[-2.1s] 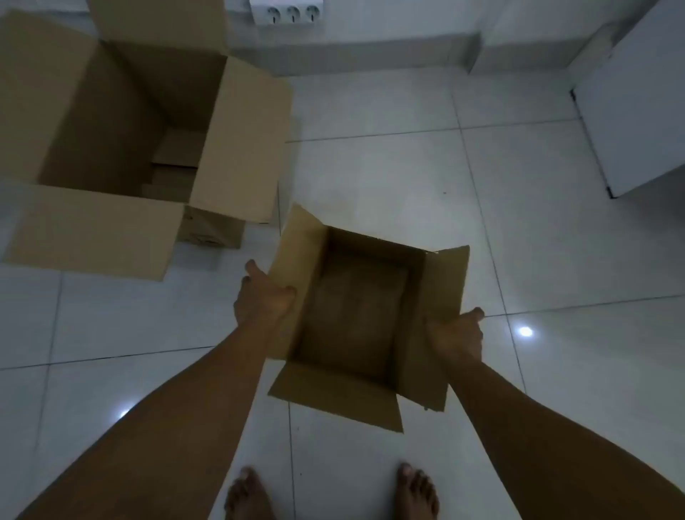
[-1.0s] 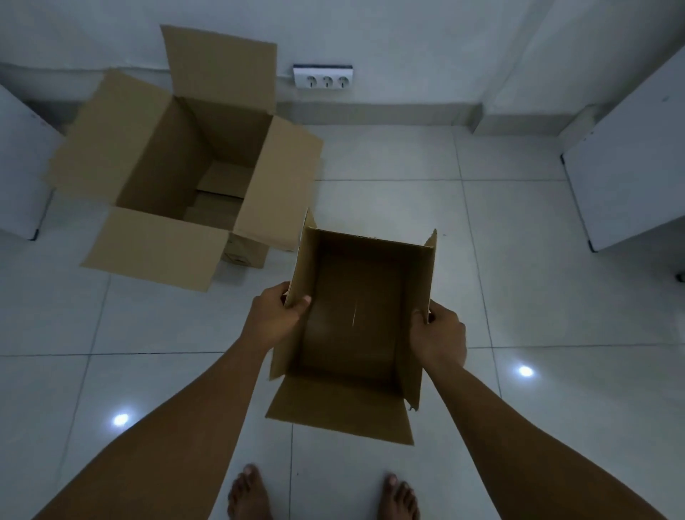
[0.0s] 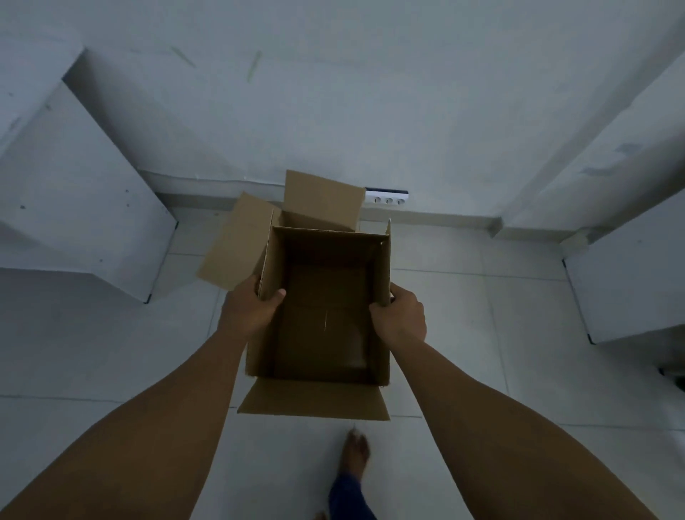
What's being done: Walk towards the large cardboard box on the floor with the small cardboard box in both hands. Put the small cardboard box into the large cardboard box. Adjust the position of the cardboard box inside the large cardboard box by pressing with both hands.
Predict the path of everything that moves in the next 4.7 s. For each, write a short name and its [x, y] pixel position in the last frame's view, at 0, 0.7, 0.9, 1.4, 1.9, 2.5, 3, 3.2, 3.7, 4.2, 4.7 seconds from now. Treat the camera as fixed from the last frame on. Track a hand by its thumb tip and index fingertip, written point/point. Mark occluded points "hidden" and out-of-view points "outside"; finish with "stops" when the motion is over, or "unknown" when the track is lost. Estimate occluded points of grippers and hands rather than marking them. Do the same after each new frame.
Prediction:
small cardboard box: [324, 311] [292, 236] [290, 234] [294, 240] [292, 242] [292, 248] [296, 259] [299, 263] [298, 268] [280, 264] [254, 257]
large cardboard box: [289, 241] [289, 241] [289, 241] [289, 241] [289, 241] [289, 241] [289, 241] [289, 241] [298, 271] [281, 266] [255, 260]
left hand: [286, 288]/[266, 277] [267, 215]/[254, 208] [267, 216]/[255, 209] [274, 227]/[264, 219] [279, 230]/[271, 215] [278, 240]/[271, 226] [272, 252]/[265, 236] [269, 259]/[260, 241] [257, 265]/[254, 252] [236, 266]/[232, 253] [211, 261]/[207, 248]
right hand: [375, 302]/[383, 282] [332, 235]/[342, 224] [328, 237]/[334, 226] [332, 240]/[336, 231] [322, 242]/[329, 237] [320, 250]/[328, 246] [326, 264]/[342, 252] [330, 269]/[349, 258] [327, 274]/[348, 268] [308, 267]/[329, 259] [282, 260]/[303, 250]

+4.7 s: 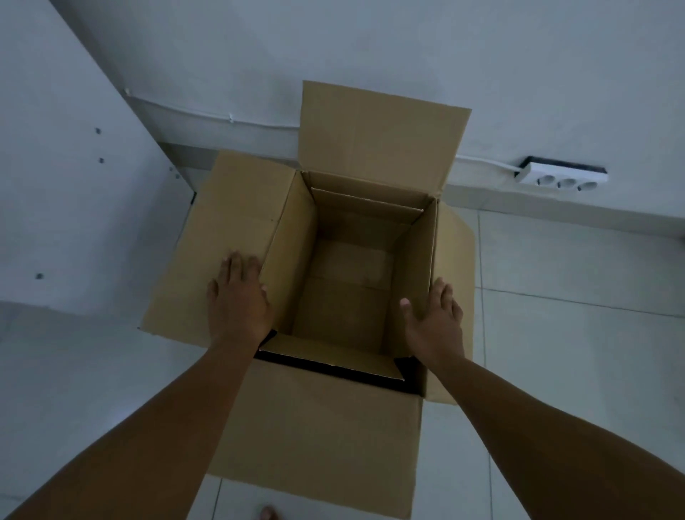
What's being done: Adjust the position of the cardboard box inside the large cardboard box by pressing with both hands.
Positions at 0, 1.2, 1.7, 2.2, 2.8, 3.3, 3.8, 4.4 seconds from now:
small cardboard box: [347, 286] [248, 248] [245, 248] [240, 246] [230, 242] [213, 233] [217, 230] [219, 225]
large cardboard box: [345, 289] [245, 251] [241, 251] [234, 251] [224, 248] [207, 235] [213, 233] [215, 226]
left hand: [261, 287]/[253, 259] [166, 253]/[147, 233] [132, 265]/[61, 266] [101, 250]/[32, 257] [94, 234]/[48, 230] [98, 241]/[45, 176] [140, 254]/[126, 209] [151, 262]/[132, 208]
right hand: [404, 298]/[442, 277] [309, 258]/[347, 234] [303, 268]/[342, 239] [302, 277]/[338, 242] [300, 288]/[333, 257] [282, 275]/[314, 241] [278, 268]/[309, 235] [271, 260]/[300, 227]

